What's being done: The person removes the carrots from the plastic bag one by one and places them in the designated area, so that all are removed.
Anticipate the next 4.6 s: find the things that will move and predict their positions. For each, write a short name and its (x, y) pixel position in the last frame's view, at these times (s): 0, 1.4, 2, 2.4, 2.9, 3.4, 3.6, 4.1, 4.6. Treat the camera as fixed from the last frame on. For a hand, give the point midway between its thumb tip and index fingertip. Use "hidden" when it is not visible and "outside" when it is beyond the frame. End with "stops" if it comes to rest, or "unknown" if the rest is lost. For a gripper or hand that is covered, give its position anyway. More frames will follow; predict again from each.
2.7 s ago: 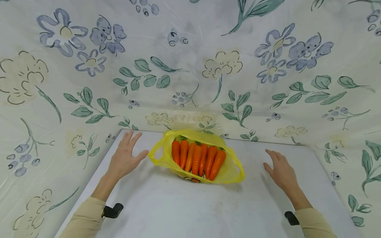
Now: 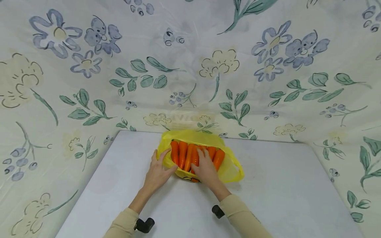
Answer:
orange carrot with green top: (195, 157) (195, 157) (195, 160) (197, 162) (200, 166) (199, 171) (198, 173) (193, 179) (192, 177)
left hand: (165, 157) (166, 162) stops
right hand: (185, 155) (188, 154) (189, 153) (190, 152) (192, 156) (191, 162) (188, 164) (184, 170) (182, 167)

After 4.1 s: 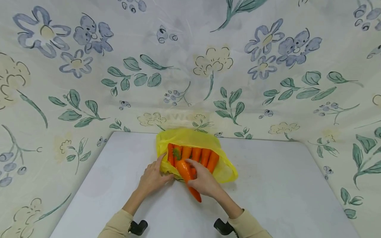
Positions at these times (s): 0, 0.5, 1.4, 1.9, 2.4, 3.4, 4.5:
orange carrot with green top: (187, 178) (185, 176) (219, 145) (243, 143) (241, 154) (236, 164) (236, 163)
right hand: (178, 169) (176, 166) (210, 136) (235, 135) (233, 146) (226, 157) (227, 157)

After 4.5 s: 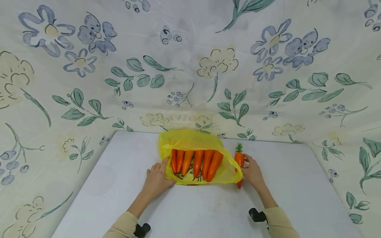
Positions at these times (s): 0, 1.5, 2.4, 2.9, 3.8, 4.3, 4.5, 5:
right hand: (230, 160) (226, 148) (201, 165) (198, 165) (205, 159) (205, 161) (190, 146) (188, 147)

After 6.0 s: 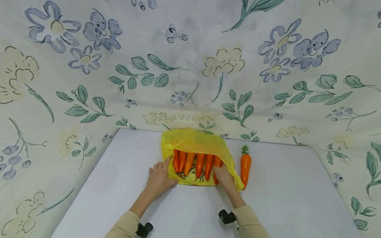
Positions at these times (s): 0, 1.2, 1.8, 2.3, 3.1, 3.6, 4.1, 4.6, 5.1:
orange carrot with green top: (217, 167) (208, 169) (201, 176) (196, 183) (190, 186) (191, 175) (200, 166) (221, 156) (242, 154)
right hand: (208, 162) (200, 161) (191, 167) (185, 174) (179, 176) (183, 168) (194, 160) (214, 149) (235, 148)

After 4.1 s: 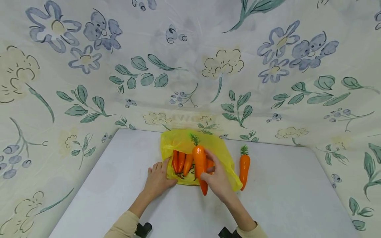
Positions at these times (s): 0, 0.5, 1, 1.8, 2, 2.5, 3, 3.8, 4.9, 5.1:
orange carrot with green top: (245, 171) (245, 171) (245, 171) (245, 171) (245, 171) (245, 171) (243, 171) (238, 167) stops
orange carrot with green top: (201, 168) (225, 167) (244, 163) (261, 166) (261, 168) (258, 174) (255, 175) (248, 166) stops
right hand: (194, 161) (214, 150) (235, 149) (253, 161) (252, 164) (249, 169) (245, 170) (239, 166) (235, 166) (235, 166)

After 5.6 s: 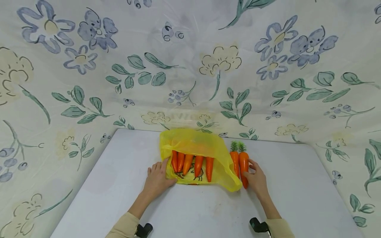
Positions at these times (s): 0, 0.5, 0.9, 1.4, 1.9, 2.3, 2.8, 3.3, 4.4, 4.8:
right hand: (236, 165) (238, 163) (237, 161) (232, 159) (228, 158) (224, 158) (219, 156) (213, 155) (211, 151) (201, 157)

